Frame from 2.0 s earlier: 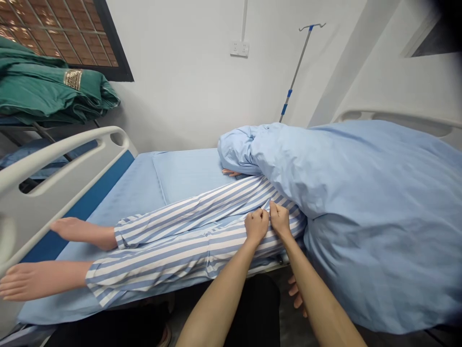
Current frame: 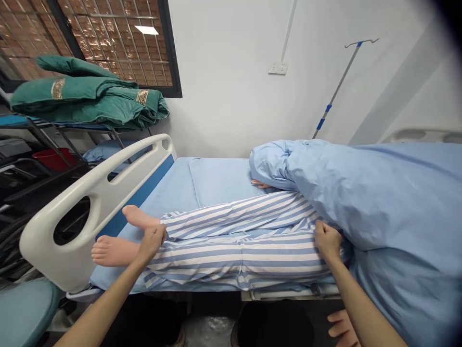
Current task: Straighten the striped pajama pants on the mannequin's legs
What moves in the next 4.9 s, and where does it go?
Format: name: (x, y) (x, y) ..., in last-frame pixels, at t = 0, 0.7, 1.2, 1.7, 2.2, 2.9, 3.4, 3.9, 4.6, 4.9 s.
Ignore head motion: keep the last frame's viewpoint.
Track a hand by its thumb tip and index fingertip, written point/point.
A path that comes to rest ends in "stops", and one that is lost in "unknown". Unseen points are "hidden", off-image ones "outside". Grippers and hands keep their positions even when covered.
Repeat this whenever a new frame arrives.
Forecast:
right hand: (319, 223)/(318, 235) (241, 218)/(245, 230) (152, 221)/(153, 235) (162, 229)/(160, 240) (166, 228)/(162, 239) (159, 226)/(157, 239) (168, 232)/(163, 242) (162, 229)/(161, 242) (172, 231)/(166, 242) (164, 231)/(165, 242)

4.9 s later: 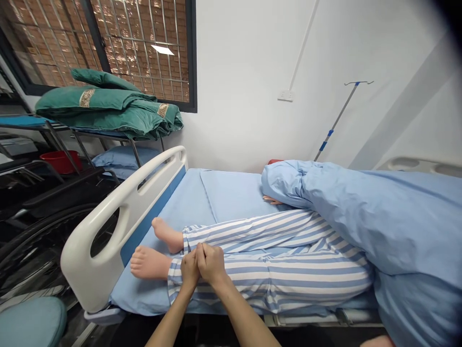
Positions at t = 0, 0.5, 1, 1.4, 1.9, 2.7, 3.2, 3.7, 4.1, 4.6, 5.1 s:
left hand: (200, 250)/(203, 257) (202, 240)/(202, 253) (208, 248)/(210, 257) (210, 238)/(209, 251) (214, 245)/(217, 256) (217, 244)/(221, 254) (217, 239)/(217, 253) (220, 245)/(225, 256) (222, 243)/(222, 257) (230, 244)/(234, 256) (234, 244)/(236, 257)
right hand: (201, 245)/(199, 257) (210, 244)/(204, 258) (210, 241)/(207, 255) (217, 244)/(212, 258) (219, 240)/(215, 253) (222, 242)/(217, 255) (225, 245)/(219, 258) (225, 241)/(221, 255) (228, 246)/(223, 257) (235, 243)/(232, 255) (237, 244)/(233, 255)

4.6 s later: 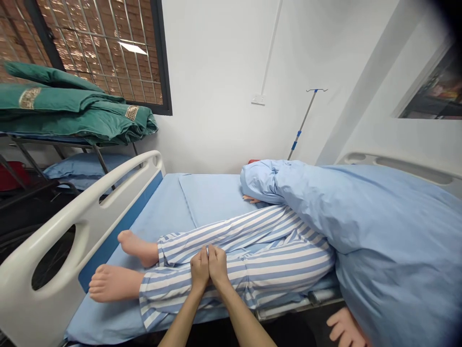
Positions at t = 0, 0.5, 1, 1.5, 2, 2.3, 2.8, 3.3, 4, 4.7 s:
left hand: (206, 249)/(211, 261) (209, 249)/(212, 261) (213, 248)/(216, 260) (214, 244)/(214, 257) (219, 248)/(221, 261) (220, 243)/(220, 256) (226, 247)/(225, 261) (227, 241)/(225, 255) (231, 246)/(231, 260) (234, 243)/(237, 255)
right hand: (211, 247)/(208, 260) (213, 248)/(210, 260) (218, 242)/(216, 255) (220, 246)/(217, 259) (223, 242)/(221, 255) (224, 245)/(221, 258) (230, 239)/(228, 251) (232, 242)/(231, 255) (237, 239)/(235, 253) (237, 243)/(233, 254)

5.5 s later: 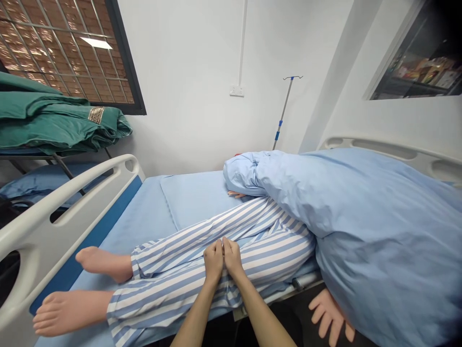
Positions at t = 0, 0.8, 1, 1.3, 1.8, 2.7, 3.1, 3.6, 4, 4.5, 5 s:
left hand: (222, 241)/(224, 253) (228, 239)/(230, 252) (231, 245)/(234, 257) (235, 247)/(239, 257) (239, 239)/(241, 251) (245, 240)/(247, 251) (244, 243)/(246, 256) (253, 241)/(253, 254) (252, 242)/(256, 252) (255, 236)/(257, 249) (257, 240)/(259, 252)
right hand: (225, 239)/(222, 251) (232, 238)/(232, 250) (234, 237)/(234, 249) (239, 236)/(240, 248) (243, 237)/(242, 248) (248, 236)/(247, 247) (247, 234)/(249, 247) (253, 235)/(254, 247) (257, 233)/(260, 244) (260, 235)/(259, 246) (260, 231)/(262, 243)

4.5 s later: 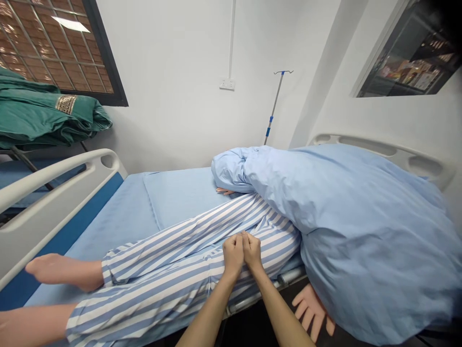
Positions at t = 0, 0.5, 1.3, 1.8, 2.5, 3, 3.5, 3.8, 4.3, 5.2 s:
left hand: (238, 235)/(240, 248) (240, 238)/(242, 251) (241, 234)/(241, 246) (242, 229)/(245, 241) (247, 229)/(248, 242) (252, 226)/(253, 238) (253, 229)/(254, 241) (258, 225)/(260, 237) (260, 228)/(262, 238) (266, 224)/(269, 234)
right hand: (244, 233)/(243, 245) (244, 230)/(246, 242) (244, 227)/(246, 239) (248, 228)/(248, 240) (251, 225)/(252, 237) (255, 226)/(254, 237) (257, 224)/(258, 236) (263, 222)/(262, 233) (267, 216)/(268, 228) (273, 216)/(274, 227)

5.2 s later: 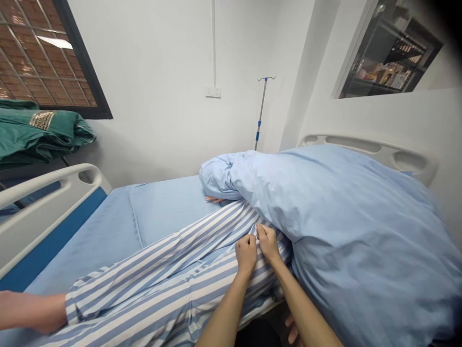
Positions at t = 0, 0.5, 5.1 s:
mannequin leg in striped pajama pants: (167, 254) (167, 254) (116, 216)
left hand: (252, 236)/(256, 247) (261, 230)/(267, 241) outside
right hand: (258, 226)/(260, 239) (264, 228)/(264, 238) (7, 196)/(41, 182)

